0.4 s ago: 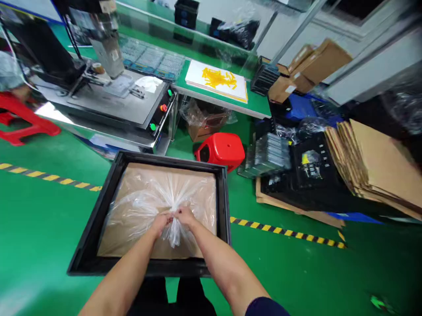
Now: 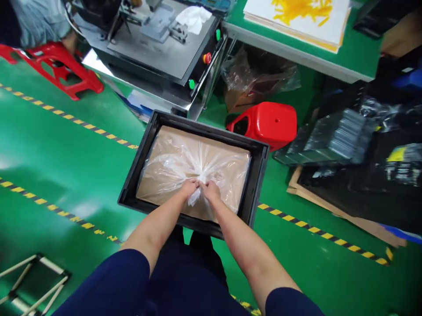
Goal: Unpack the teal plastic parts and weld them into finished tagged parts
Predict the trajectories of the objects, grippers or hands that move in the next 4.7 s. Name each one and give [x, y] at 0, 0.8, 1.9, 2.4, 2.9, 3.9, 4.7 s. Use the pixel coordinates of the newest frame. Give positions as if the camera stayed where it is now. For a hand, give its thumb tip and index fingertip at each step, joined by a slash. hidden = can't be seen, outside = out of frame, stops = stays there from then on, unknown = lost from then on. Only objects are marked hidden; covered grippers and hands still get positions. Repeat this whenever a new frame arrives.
clear plastic liner bag: [196, 172] [194, 171] [194, 172] [195, 172] [195, 173] [187, 188] [195, 186]
right hand: [201, 182]/[203, 187] [205, 185]/[206, 183] [201, 190]/[204, 192] [200, 193]/[201, 188] unknown

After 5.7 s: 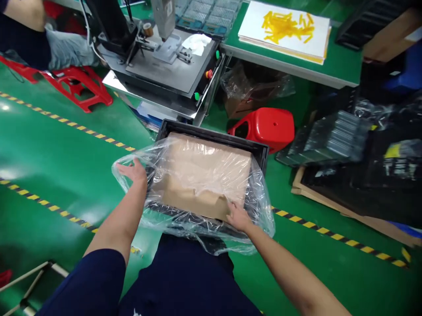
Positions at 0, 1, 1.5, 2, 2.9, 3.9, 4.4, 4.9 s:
clear plastic liner bag: [196, 191] [217, 181] [214, 176] [207, 172] [210, 178] [214, 177] [213, 179] [206, 176]
left hand: [148, 160]/[143, 158] [159, 119]/[151, 116] [160, 115]/[155, 123] [149, 143]/[145, 144] [136, 217]/[141, 216] [140, 205]/[139, 203] [148, 197]/[150, 195] [149, 197]/[156, 196]
right hand: [230, 215]/[229, 202] [272, 146]/[277, 145] [269, 141]/[261, 148] [271, 183]/[275, 183] [247, 252]/[242, 252] [257, 263]/[248, 253] [219, 234]/[218, 230] [152, 200]/[153, 202]

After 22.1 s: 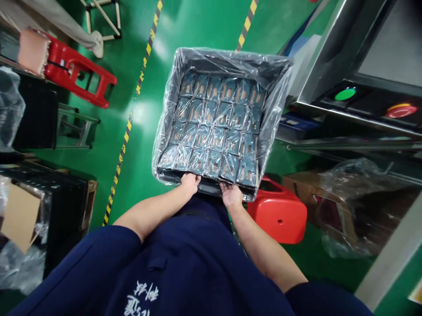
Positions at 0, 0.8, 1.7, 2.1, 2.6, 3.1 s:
left hand: [194, 169]/[194, 169] [194, 166]/[196, 168] [205, 173]/[203, 171] [204, 172]/[204, 171] [205, 173]/[205, 172] [206, 168]/[206, 168]
right hand: [229, 182]/[231, 183] [212, 177]/[214, 180] unknown

